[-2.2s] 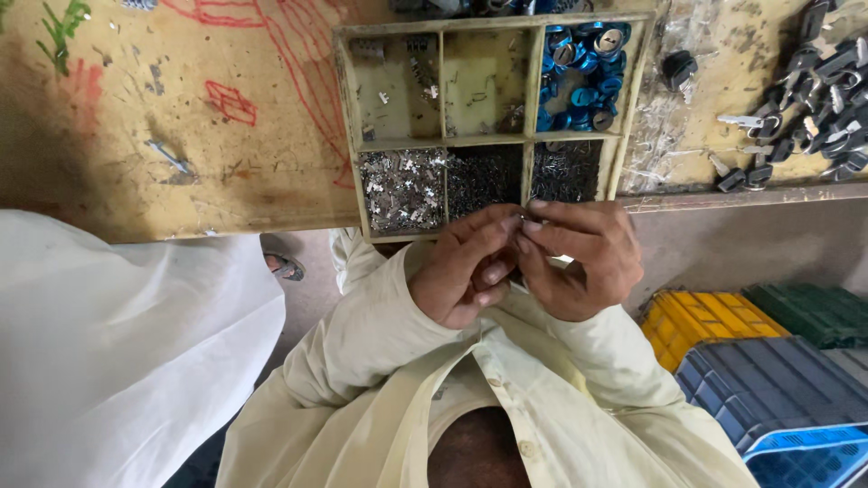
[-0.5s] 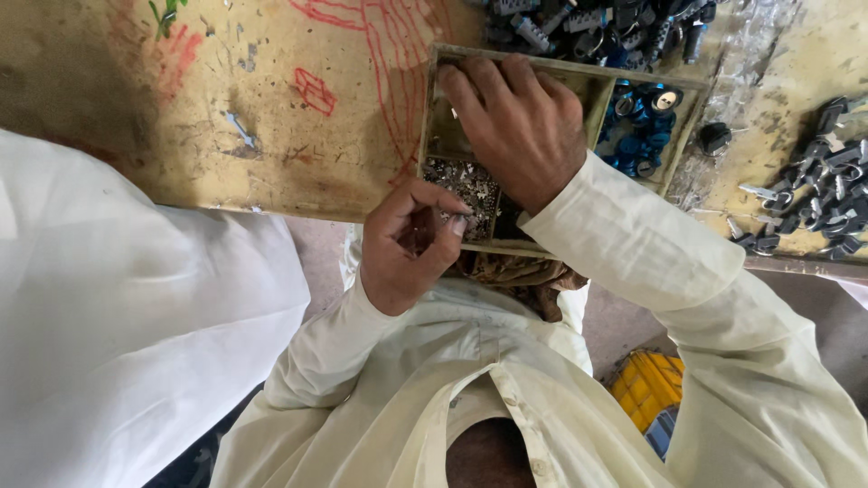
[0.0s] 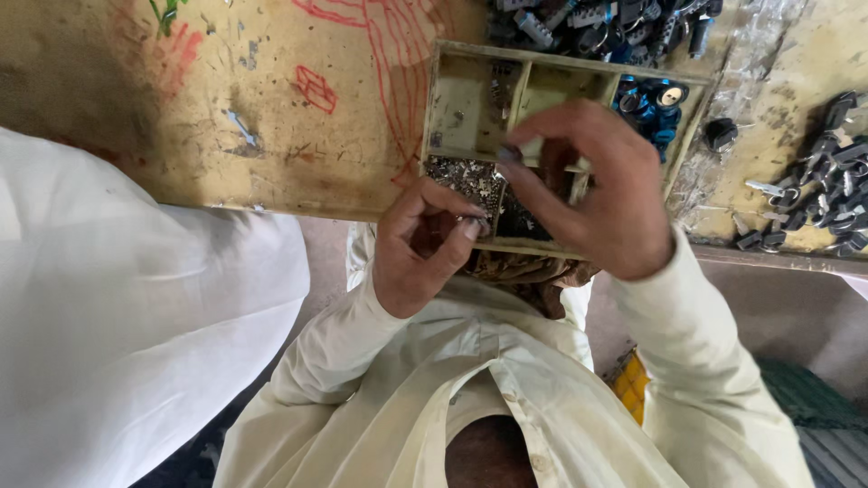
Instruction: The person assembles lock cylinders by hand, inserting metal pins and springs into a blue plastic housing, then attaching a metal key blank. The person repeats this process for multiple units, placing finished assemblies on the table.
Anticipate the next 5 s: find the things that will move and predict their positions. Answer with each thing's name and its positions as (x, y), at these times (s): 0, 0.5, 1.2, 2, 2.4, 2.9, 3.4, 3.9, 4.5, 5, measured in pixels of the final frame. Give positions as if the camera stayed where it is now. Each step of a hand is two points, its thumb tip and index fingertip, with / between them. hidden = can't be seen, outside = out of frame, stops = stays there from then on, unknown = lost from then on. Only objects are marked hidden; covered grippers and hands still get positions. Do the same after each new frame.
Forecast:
grey lock cylinder: (509, 155) (544, 273) (541, 269) (537, 264) (539, 275) (537, 282) (534, 289) (541, 272) (580, 279) (635, 257)
blue lock cap: hidden hidden hidden (630, 170) (541, 268) (530, 314) (543, 293) (545, 275) (600, 283) (648, 254)
pair of black-headed keys on a ring: (720, 134) (720, 134) (720, 134) (720, 134) (720, 134) (720, 134) (714, 157) (587, 252) (609, 265) (714, 195)
small metal lock insert: (479, 221) (539, 272) hidden hidden hidden hidden hidden hidden hidden hidden
left hand: (473, 231)/(467, 215) (526, 274)/(519, 265) (542, 272)/(540, 248) (530, 284)/(548, 248) (542, 281)/(555, 259) (535, 330)/(548, 296) (540, 301)/(553, 275) (540, 280)/(556, 262) (550, 307)/(551, 288) (467, 240)/(460, 231)
right hand: (507, 172)/(525, 136) (547, 281)/(561, 256) (558, 256)/(574, 242) (636, 197)/(654, 192) (569, 274)/(564, 251) (557, 326)/(538, 270) (731, 173)/(743, 157) (578, 279)/(610, 263) (611, 287)/(651, 265) (626, 196)/(630, 187)

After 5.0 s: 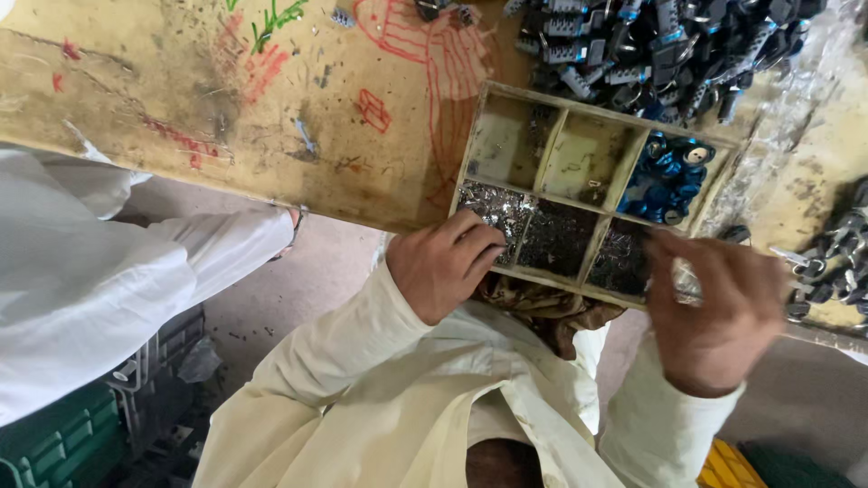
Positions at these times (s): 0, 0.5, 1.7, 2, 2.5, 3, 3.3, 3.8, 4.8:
grey lock cylinder: (652, 297) (711, 280) stops
blue lock cap: (667, 295) (718, 269) stops
small metal lock insert: hidden hidden (580, 293) (577, 296) (572, 298) (569, 295) (565, 284) (573, 292) (610, 288)
left hand: (500, 252)/(495, 243) (513, 279)/(514, 263) (566, 292)/(576, 278) (559, 295)/(570, 283) (558, 293)/(567, 286) (554, 296)/(559, 281) (553, 291)/(557, 278) (558, 301)/(568, 286) (596, 289)/(607, 285)
right hand: (654, 234)/(659, 226) (561, 263)/(564, 252) (591, 304)/(591, 300) (587, 306)/(583, 300) (583, 308)/(578, 304) (579, 294)/(601, 288) (617, 273)/(627, 270) (629, 276)/(643, 271) (630, 302)/(645, 299)

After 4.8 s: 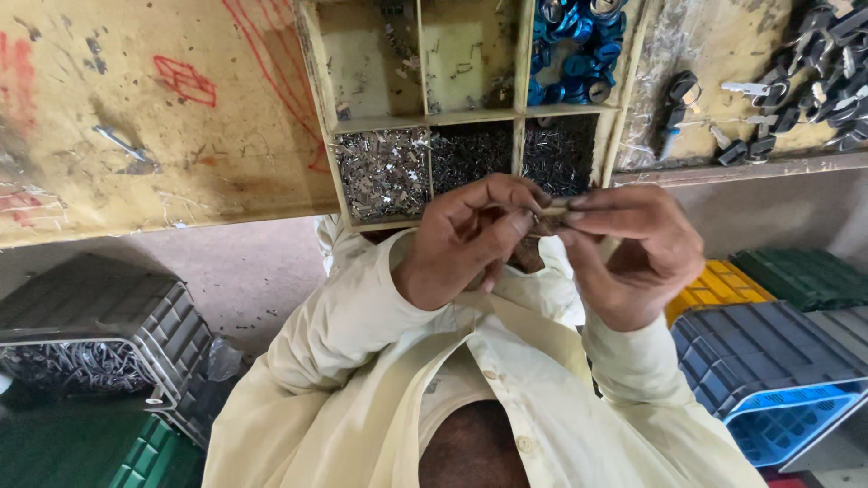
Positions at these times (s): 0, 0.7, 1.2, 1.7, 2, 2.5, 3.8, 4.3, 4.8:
grey lock cylinder: hidden hidden hidden hidden hidden (449, 221) (470, 240) (517, 232) hidden
blue lock cap: hidden hidden hidden hidden hidden hidden hidden (536, 215) (516, 254)
small metal lock insert: (534, 214) (502, 216) (414, 221) (380, 214) (360, 208) (422, 229) hidden hidden hidden
left hand: (518, 222)/(532, 210) (482, 233)/(484, 216) (414, 246)/(405, 224) (366, 231)/(366, 211) (351, 226)/(345, 206) (402, 235)/(402, 225) (459, 263)/(468, 230) (505, 253)/(523, 212) (500, 260)/(511, 218)
right hand: (566, 218)/(580, 213) (513, 226)/(525, 216) (442, 231)/(434, 235) (341, 12)/outside (332, 38)/(317, 14) (470, 227)/(489, 189) (545, 142)/(557, 130) (550, 223)/(551, 200) (527, 257)/(502, 239)

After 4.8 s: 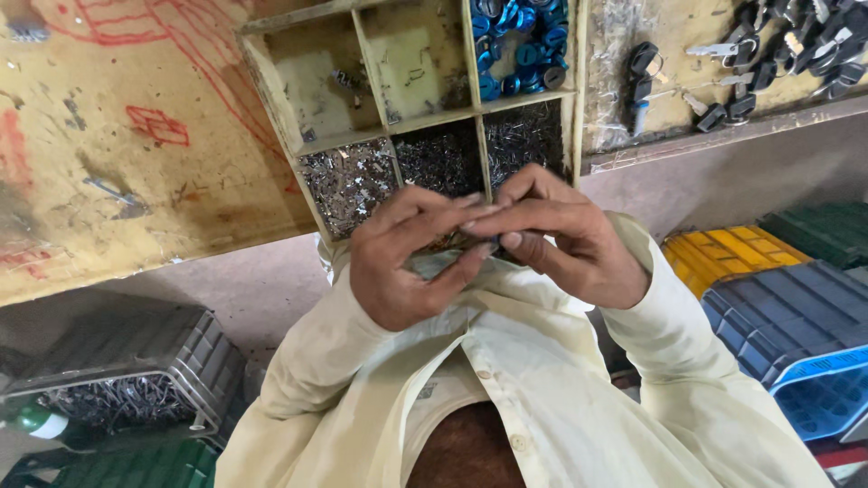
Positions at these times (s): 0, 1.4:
grey lock cylinder: (639, 121) (424, 204)
blue lock cap: (640, 104) (443, 210)
pair of black-headed keys on a ring: (644, 66) (478, 224)
left hand: (482, 251)/(484, 208) (457, 257)/(471, 234)
right hand: (510, 245)/(481, 230) (497, 246)/(513, 218)

